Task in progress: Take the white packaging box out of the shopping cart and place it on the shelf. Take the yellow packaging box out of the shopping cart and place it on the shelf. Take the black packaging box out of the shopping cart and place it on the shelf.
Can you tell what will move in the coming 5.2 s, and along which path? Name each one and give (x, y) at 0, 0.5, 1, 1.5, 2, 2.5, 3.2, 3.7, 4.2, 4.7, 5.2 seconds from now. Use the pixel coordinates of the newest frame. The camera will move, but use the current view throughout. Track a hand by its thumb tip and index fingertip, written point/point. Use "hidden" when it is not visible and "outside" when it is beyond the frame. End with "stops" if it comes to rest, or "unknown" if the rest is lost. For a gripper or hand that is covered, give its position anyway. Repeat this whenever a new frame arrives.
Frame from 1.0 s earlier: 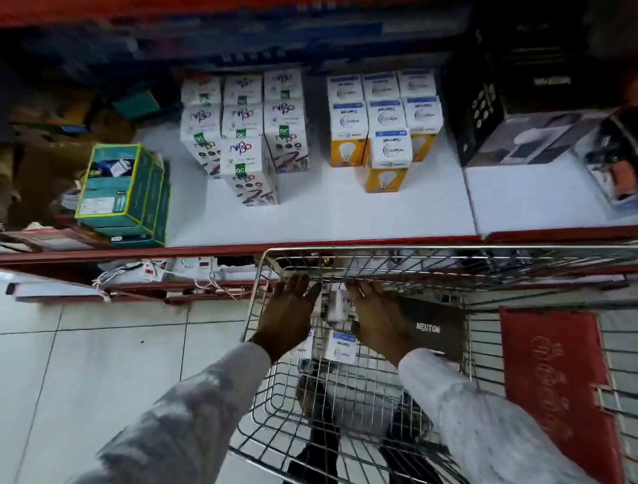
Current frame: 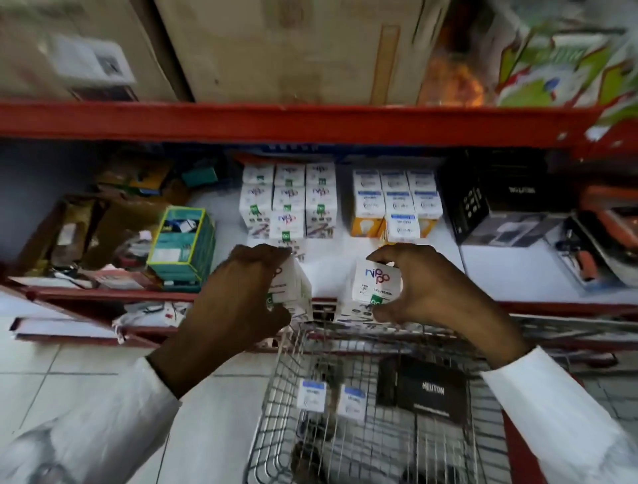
white Nippo bulb box: (290, 291) (251, 237) (266, 236) (255, 237) stops
white Nippo bulb box: (371, 290) (328, 238) (319, 237) stops
yellow and white Wipro bulb box: (312, 396) (312, 396) (312, 396) (312, 396) (312, 396) (334, 364) (379, 295) (381, 239) (384, 239) (378, 240) (378, 240)
yellow and white Wipro bulb box: (352, 403) (352, 403) (352, 403) (352, 403) (352, 403) (353, 402) (462, 291) (441, 241) (430, 238) stops
left hand: (285, 314)/(286, 248) (243, 263)/(249, 220) (256, 255)/(261, 217) (279, 284)/(275, 234) (309, 411)/(321, 355) (299, 411)/(317, 381) (389, 316)/(379, 265) (380, 260)/(377, 224) (378, 252)/(378, 220) (412, 351)/(422, 303) (415, 376)/(413, 385)
right hand: (374, 320)/(368, 260) (324, 263)/(328, 218) (318, 256)/(320, 215) (335, 288)/(334, 241) (356, 422)/(363, 365) (358, 420)/(354, 384) (468, 314)/(463, 263) (447, 260)/(444, 229) (448, 250)/(430, 222) (472, 351)/(476, 304) (490, 381)/(469, 390)

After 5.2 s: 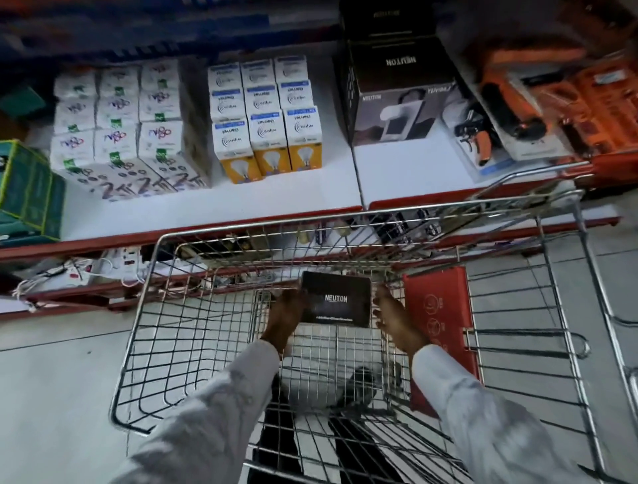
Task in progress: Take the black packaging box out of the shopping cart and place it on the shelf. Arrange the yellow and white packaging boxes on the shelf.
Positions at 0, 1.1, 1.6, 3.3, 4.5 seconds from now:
black Neuton box: (335, 299) (391, 152) (420, 125) (414, 126) (414, 126)
left hand: (307, 289)/(310, 297) (321, 124)/(329, 145) (388, 133)/(382, 120) (231, 136)/(231, 150) (227, 142)/(225, 155)
right hand: (380, 280)/(369, 292) (537, 84)/(475, 109) (496, 83)/(478, 98) (302, 120)/(319, 134) (301, 124)/(306, 131)

